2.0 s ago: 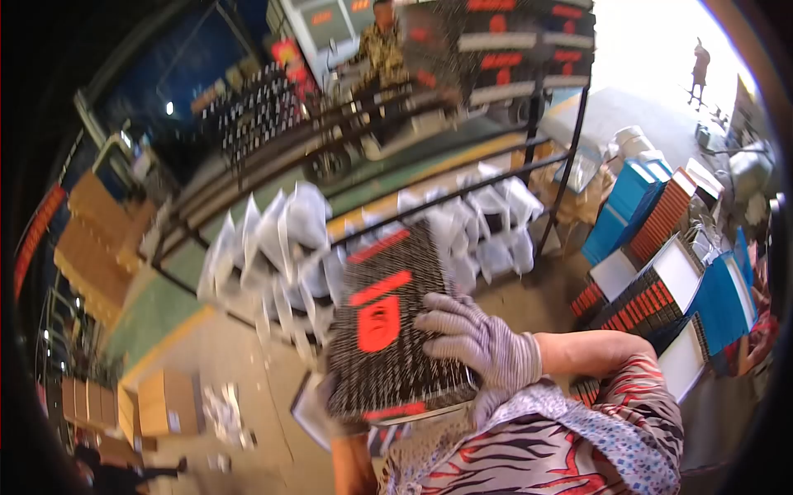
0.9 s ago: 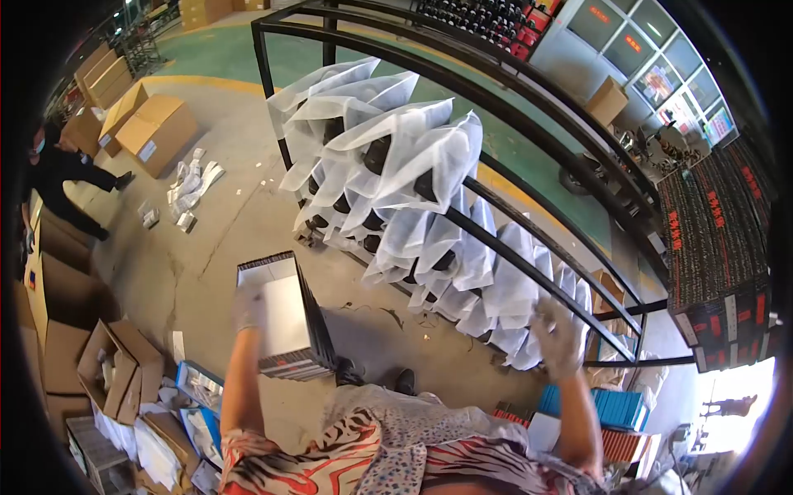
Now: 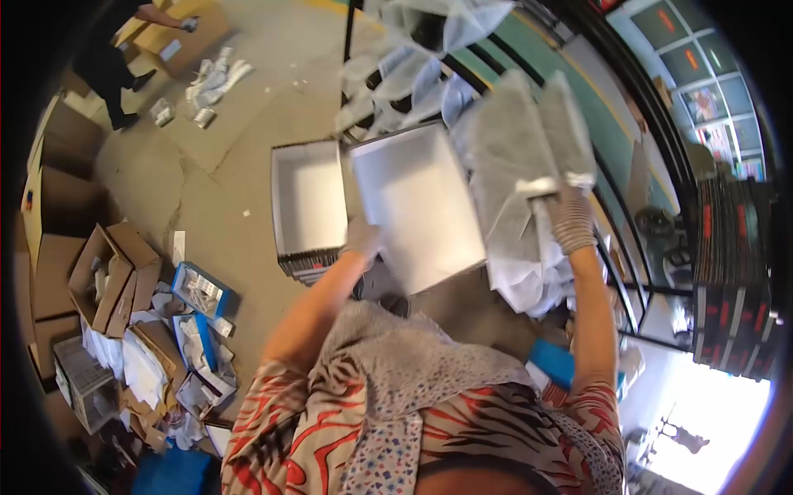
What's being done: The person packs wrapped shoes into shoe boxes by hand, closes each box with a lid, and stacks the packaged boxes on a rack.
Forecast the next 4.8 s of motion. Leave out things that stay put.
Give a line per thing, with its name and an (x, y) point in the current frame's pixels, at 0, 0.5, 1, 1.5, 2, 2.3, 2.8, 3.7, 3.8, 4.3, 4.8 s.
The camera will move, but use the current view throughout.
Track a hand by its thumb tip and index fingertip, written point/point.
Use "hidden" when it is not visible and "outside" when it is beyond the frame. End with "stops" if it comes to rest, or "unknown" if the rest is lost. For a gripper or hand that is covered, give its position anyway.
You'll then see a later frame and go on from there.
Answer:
black shoe box: (418, 208) (534, 305) (501, 298) (539, 352) (547, 376) (531, 382) (428, 360) hidden hidden (767, 251) hidden
pair of wrapped shoes: (527, 173) (612, 348) (596, 399) (553, 360) (576, 398) (567, 426) hidden hidden hidden hidden hidden
black shoe box lid: hidden hidden (604, 476) (557, 456) (603, 386) (597, 422) (484, 357) hidden hidden hidden hidden
left hand: (386, 224)/(381, 215) (506, 266)/(515, 251) (565, 268)/(567, 250) (590, 325)/(586, 299) (611, 357)/(619, 321) (600, 390)/(632, 325) (447, 292)/(442, 299) unknown
right hand: (546, 193)/(550, 183) (637, 325)/(656, 282) (608, 381)/(630, 369) (529, 452)/(533, 457) (600, 438)/(599, 429) (644, 363)/(635, 345) (519, 324)/(488, 332) unknown

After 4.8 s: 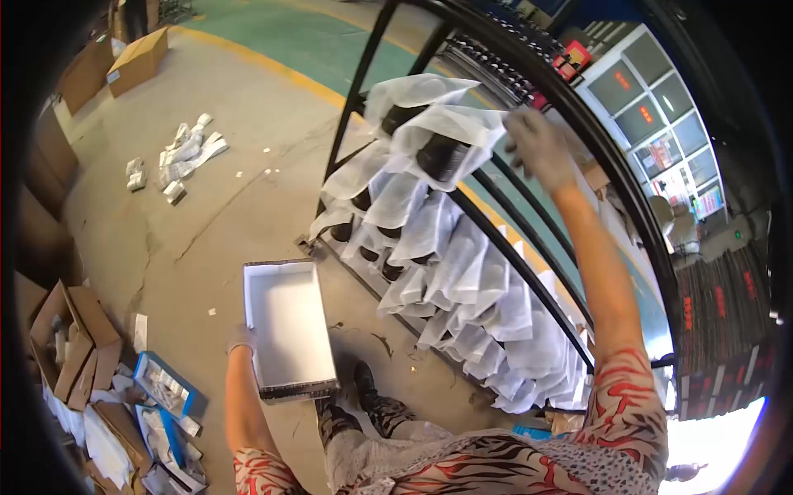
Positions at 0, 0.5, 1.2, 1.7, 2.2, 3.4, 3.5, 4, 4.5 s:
black shoe box: (289, 328) (287, 327) (522, 420) (537, 435) (541, 472) (460, 483) (453, 475) (547, 469) hidden
pair of wrapped shoes: (431, 127) (469, 154) (574, 441) (596, 486) (562, 475) hidden hidden hidden hidden
black shoe box lid: hidden hidden hidden outside outside (518, 486) (502, 474) outside hidden
left hand: (251, 332)/(243, 331) (264, 388)/(256, 383) (492, 419)/(500, 389) (594, 419)/(590, 397) (584, 451)/(580, 446) outside/(495, 485) outside/(482, 462) (500, 481)/(515, 452) unknown
right hand: (509, 119)/(510, 124) (481, 152)/(484, 154) (625, 442)/(637, 403) (614, 464)/(633, 447) outside (532, 439)/(529, 428) (511, 433)/(507, 425) outside unknown

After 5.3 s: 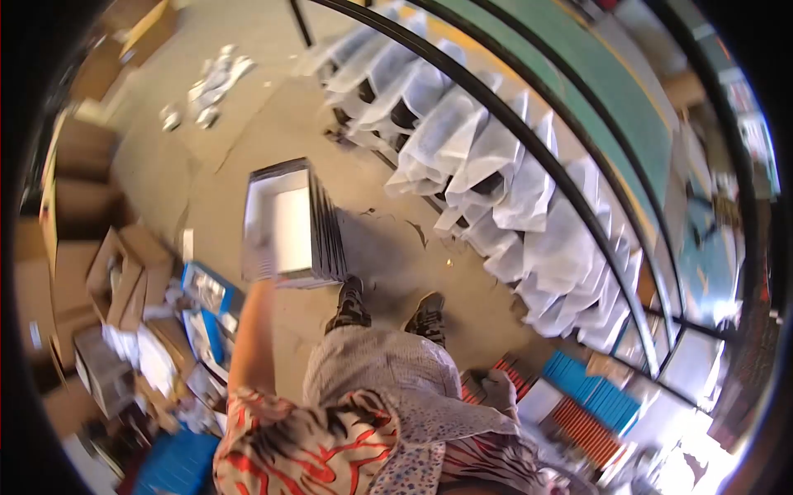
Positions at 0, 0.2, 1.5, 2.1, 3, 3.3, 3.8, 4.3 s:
black shoe box: (279, 223) (276, 229) (517, 402) (502, 453) outside outside (330, 390) hidden
pair of wrapped shoes: hidden hidden (562, 438) outside (495, 484) (403, 483) hidden hidden
black shoe box lid: hidden hidden hidden outside (576, 442) outside (361, 342) hidden
left hand: (265, 235)/(255, 230) (253, 236)/(253, 234) (486, 382)/(490, 369) (550, 431)/(548, 419) (584, 472)/(604, 441) (485, 479)/(572, 422) (281, 292)/(308, 297) unknown
right hand: (488, 376)/(493, 371) (442, 380)/(445, 377) outside/(587, 489) outside/(599, 492) (596, 472)/(594, 462) (595, 478)/(589, 451) (440, 388)/(427, 375) unknown

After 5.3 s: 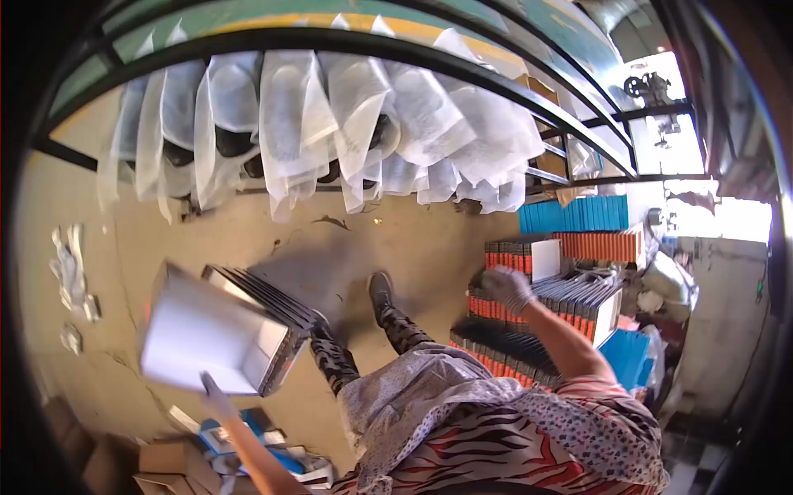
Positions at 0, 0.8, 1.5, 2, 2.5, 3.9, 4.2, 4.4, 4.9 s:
black shoe box: (217, 337) (393, 280) (569, 339) (561, 307) (591, 404) hidden hidden hidden hidden
pair of wrapped shoes: (458, 118) (509, 221) (620, 348) (527, 283) (599, 393) hidden hidden hidden hidden
black shoe box lid: hidden hidden (673, 364) (618, 319) (637, 301) hidden hidden hidden hidden
black shoe box: hidden (233, 324) (233, 324) (233, 324) (233, 324) (233, 324) (233, 324) (233, 327) (204, 454)
left hand: (203, 373)/(207, 377) (358, 316)/(341, 299) (600, 272)/(584, 253) (573, 260)/(553, 251) (664, 330)/(651, 296) unknown
right hand: (489, 283)/(490, 279) (536, 240)/(544, 235) (666, 295)/(668, 266) (598, 333)/(595, 331) (646, 287)/(637, 284) unknown

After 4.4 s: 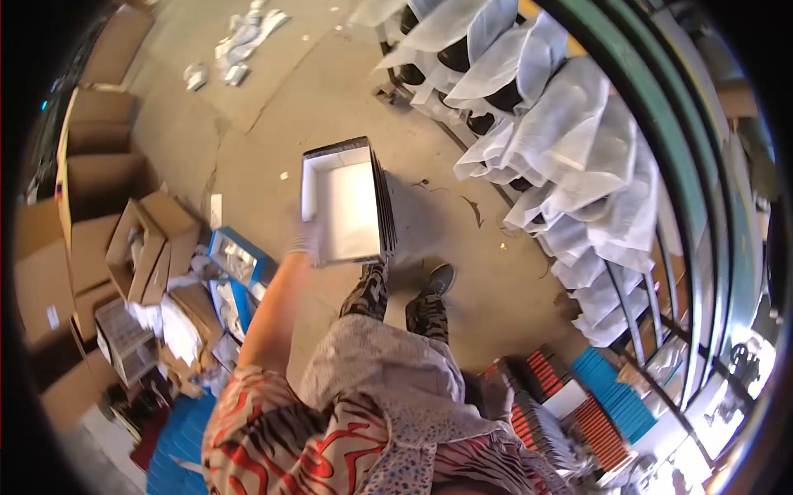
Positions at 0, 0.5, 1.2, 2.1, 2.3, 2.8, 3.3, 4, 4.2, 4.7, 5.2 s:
black shoe box: (341, 204) (219, 255) (495, 281) (547, 328) (576, 367) (562, 381) (513, 421) (345, 331) (368, 251) hidden hidden
pair of wrapped shoes: (601, 173) (601, 173) (527, 270) (553, 364) (587, 406) (560, 363) (515, 414) hidden hidden hidden hidden
black shoe box lid: hidden hidden hidden (556, 485) (556, 485) (559, 481) (618, 469) (313, 387) outside hidden hidden
black shoe box: hidden (341, 201) (341, 201) (341, 201) (341, 201) (341, 201) (341, 201) (341, 201) (341, 195) (341, 181) (341, 168)
left hand: (325, 214)/(305, 205) (207, 249)/(221, 233) (459, 309)/(464, 296) (632, 415)/(628, 387) (631, 439)/(624, 428) (632, 443)/(654, 398) outside/(646, 462) (268, 299)/(294, 294) (170, 331)/(222, 295) unknown
right hand: (492, 377)/(493, 372) (629, 228)/(652, 229) (593, 362)/(595, 357) (621, 474)/(646, 464) outside (543, 484)/(549, 485) (636, 467)/(635, 453) (376, 457)/(397, 417) outside unknown

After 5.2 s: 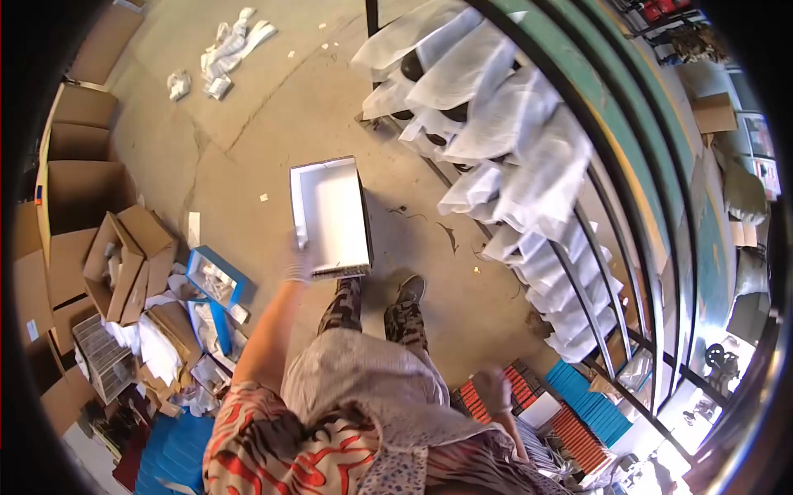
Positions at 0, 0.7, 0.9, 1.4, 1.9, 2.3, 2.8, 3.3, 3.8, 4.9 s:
black shoe box: (330, 217) (259, 253) (279, 273) (342, 264) (531, 381) (508, 488) (538, 446) (547, 452) outside (278, 442)
pair of wrapped shoes: (533, 148) (527, 139) (520, 119) (573, 257) (584, 395) (506, 436) (528, 411) (532, 416) (518, 454) hidden
black shoe box lid: hidden hidden hidden hidden hidden hidden outside outside outside (274, 413)
left hand: (310, 242)/(300, 229) (222, 293)/(221, 275) (247, 328)/(242, 312) (295, 303)/(288, 283) (487, 359)/(490, 344) outside/(529, 458) (581, 459)/(578, 442) (589, 437)/(595, 416) outside/(638, 469) (206, 324)/(251, 330)
right hand: (483, 374)/(484, 369) (536, 135)/(555, 135) (537, 133)/(550, 136) (578, 275)/(581, 274) outside outside/(623, 478) outside/(559, 493) outside (637, 476)/(643, 458) outside/(335, 494)

